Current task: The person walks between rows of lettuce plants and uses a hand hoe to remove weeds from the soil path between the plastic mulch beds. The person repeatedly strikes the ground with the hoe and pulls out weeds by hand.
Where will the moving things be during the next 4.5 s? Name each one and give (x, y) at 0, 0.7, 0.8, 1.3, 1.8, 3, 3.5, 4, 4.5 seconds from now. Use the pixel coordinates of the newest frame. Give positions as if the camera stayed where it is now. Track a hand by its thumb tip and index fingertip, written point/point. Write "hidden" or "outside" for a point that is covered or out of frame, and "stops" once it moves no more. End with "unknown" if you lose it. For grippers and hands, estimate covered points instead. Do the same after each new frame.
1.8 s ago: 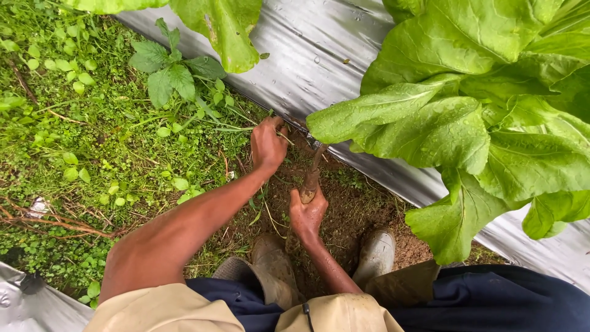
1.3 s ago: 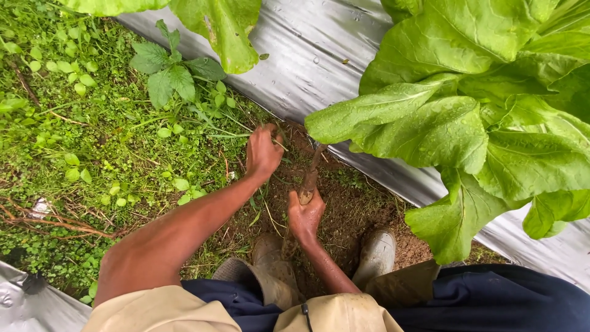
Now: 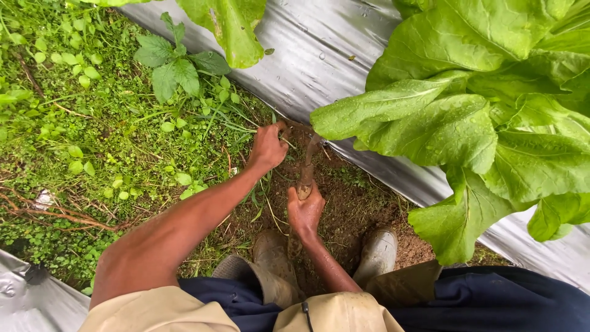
hand hoe with wooden handle: (304, 186) (302, 188) (304, 187) (304, 184) (288, 182) (291, 180) stops
tuft of thin grass weeds: (254, 131) (238, 139) (233, 145) (234, 130) hidden hidden hidden hidden hidden
left hand: (283, 145)/(289, 136) (265, 154)/(265, 150) (259, 159)/(258, 155) (289, 150)/(262, 132) (252, 155)/(251, 149) (274, 147)/(269, 145) (246, 148)/(249, 141) (274, 138)/(260, 131) (261, 138)/(261, 140)
right hand: (293, 194)/(295, 196) (290, 196)/(294, 200) (290, 193)/(294, 197) (291, 190)/(295, 194) (279, 185)/(283, 190) stops

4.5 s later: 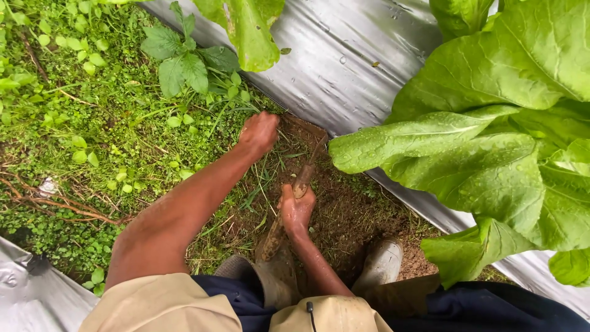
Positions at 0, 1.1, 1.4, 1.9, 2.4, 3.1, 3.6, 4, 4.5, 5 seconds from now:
hand hoe with wooden handle: (301, 185) (296, 184) (292, 185) (285, 176) (265, 178) (259, 177) (261, 179) (261, 180) (265, 179) (260, 186)
handful of small green weeds: hidden hidden hidden (239, 115) (229, 121) (227, 129) (224, 133) (223, 127) (218, 130) (210, 143)
left hand: (270, 137)/(270, 139) (279, 138)/(275, 131) (275, 141)/(278, 135) (246, 134)/(247, 125) (242, 138)/(242, 130) (241, 136)/(237, 135) (239, 147)/(235, 146) (240, 147)/(236, 143) (232, 152)/(231, 151) (220, 167)/(222, 170)
right hand: (288, 189)/(288, 193) (282, 186)/(284, 192) (279, 187)/(279, 189) (272, 177)/(270, 179) (251, 178)/(251, 183) (247, 175)/(246, 184) (251, 173)/(251, 181) (250, 177)/(251, 185) (249, 175)/(251, 180) (244, 183)/(247, 187)

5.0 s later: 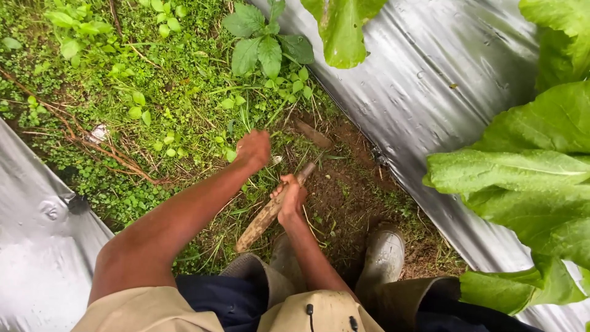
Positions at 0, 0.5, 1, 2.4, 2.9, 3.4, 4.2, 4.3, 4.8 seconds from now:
hand hoe with wooden handle: (298, 181) (305, 184) (313, 189) (311, 185) (297, 188) (291, 188) (302, 188) (298, 189) (297, 193)
left hand: (261, 153)/(262, 157) (268, 151)/(269, 152) (300, 165)/(320, 134) (279, 167)/(297, 162) (264, 155)/(270, 138) (263, 153)/(263, 155) (272, 160)/(265, 158) (271, 161)/(265, 159) (267, 160)/(261, 161)
right hand: (283, 174)/(284, 178) (290, 176)/(292, 182) (298, 182)/(299, 188) (297, 180)/(299, 187) (280, 180)/(281, 184) (276, 185)/(278, 188) (288, 182)/(287, 185) (285, 186)/(284, 189) (283, 190)/(282, 196)

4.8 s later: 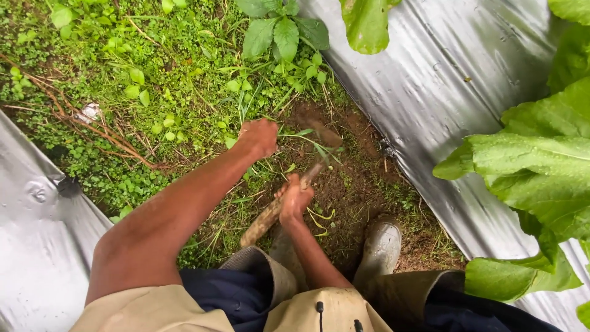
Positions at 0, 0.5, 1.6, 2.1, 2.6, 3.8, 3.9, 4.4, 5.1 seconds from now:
long-bladed green grass sprig: (305, 138) (292, 142) (294, 138) (301, 150) (300, 154) (306, 156) (307, 153) (304, 147) (306, 155)
left hand: (272, 148)/(265, 149) (258, 149)/(248, 150) (273, 150)/(271, 147) (265, 150)/(269, 138) (280, 154)/(273, 147) (270, 154)/(272, 157) (272, 151)/(274, 147) (274, 145)/(274, 143) (273, 152)/(273, 137)
right hand: (289, 178)/(288, 184) (285, 173)/(285, 177) (288, 164)/(286, 168) (281, 173)/(281, 176) (291, 171)/(293, 176) (293, 174)/(292, 179) (294, 174)/(291, 179) (290, 174)/(288, 179) (283, 180)/(285, 187)

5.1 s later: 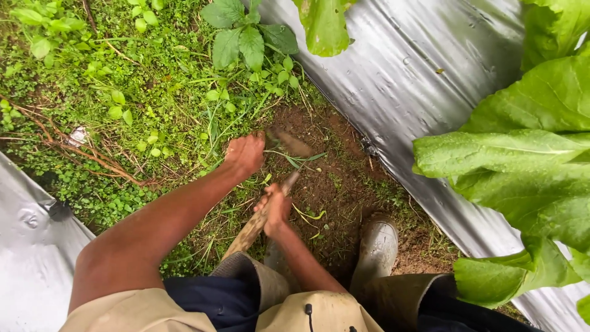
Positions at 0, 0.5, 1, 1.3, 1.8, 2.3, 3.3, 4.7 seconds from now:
hand hoe with wooden handle: (282, 189) (275, 192) (288, 190) (292, 186) (287, 185) (288, 192) (289, 199) (301, 198)
long-bladed green grass sprig: (291, 158) (304, 157) (290, 135) (221, 107) hidden hidden hidden hidden
curved yellow weed stalk: (310, 216) (310, 216) (310, 216) (310, 216) (310, 216) (310, 216) hidden (241, 236)
left hand: (257, 159)/(256, 143) (279, 147)/(270, 136) (256, 138)/(264, 136) (266, 174)/(276, 162) (234, 178)/(232, 180) (217, 209)/(217, 196) (218, 230)/(226, 209) (250, 266)/(255, 232)
right hand: (268, 186)/(270, 193) (256, 193)/(261, 199) (272, 183)/(275, 189) (276, 179)/(279, 185) (268, 178)/(270, 183) (279, 183)/(272, 191) (276, 186)/(279, 187) (287, 190)/(294, 195)

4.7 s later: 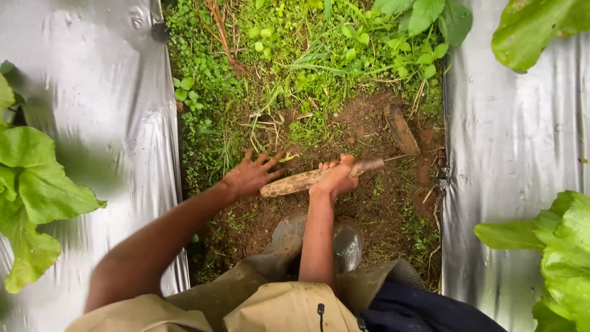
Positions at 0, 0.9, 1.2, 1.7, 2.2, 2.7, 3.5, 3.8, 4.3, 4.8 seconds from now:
hand hoe with wooden handle: (348, 171) (300, 179) (298, 182) (300, 182) (300, 177) (305, 182) (288, 173) (303, 173) (313, 168) (330, 167)
curved yellow weed stalk: (277, 160) (240, 81) (254, 112) stops
left hand: (260, 191)/(285, 169) (242, 126)/(259, 114) (303, 139)/(318, 125) (312, 137)/(313, 136) (289, 129)/(291, 127) (304, 142)/(306, 137) (314, 127)/(312, 126) (286, 126)/(285, 124) (249, 141)/(255, 128) (335, 127)/(348, 119)
right hand: (342, 155)/(343, 164) (293, 162)/(292, 169) (293, 170)/(291, 179) (293, 168)/(291, 175) (295, 162)/(292, 170) (299, 165)/(296, 173) (280, 165)/(278, 167) (297, 157)/(298, 163) (307, 156)/(304, 164) (323, 153)/(320, 163)

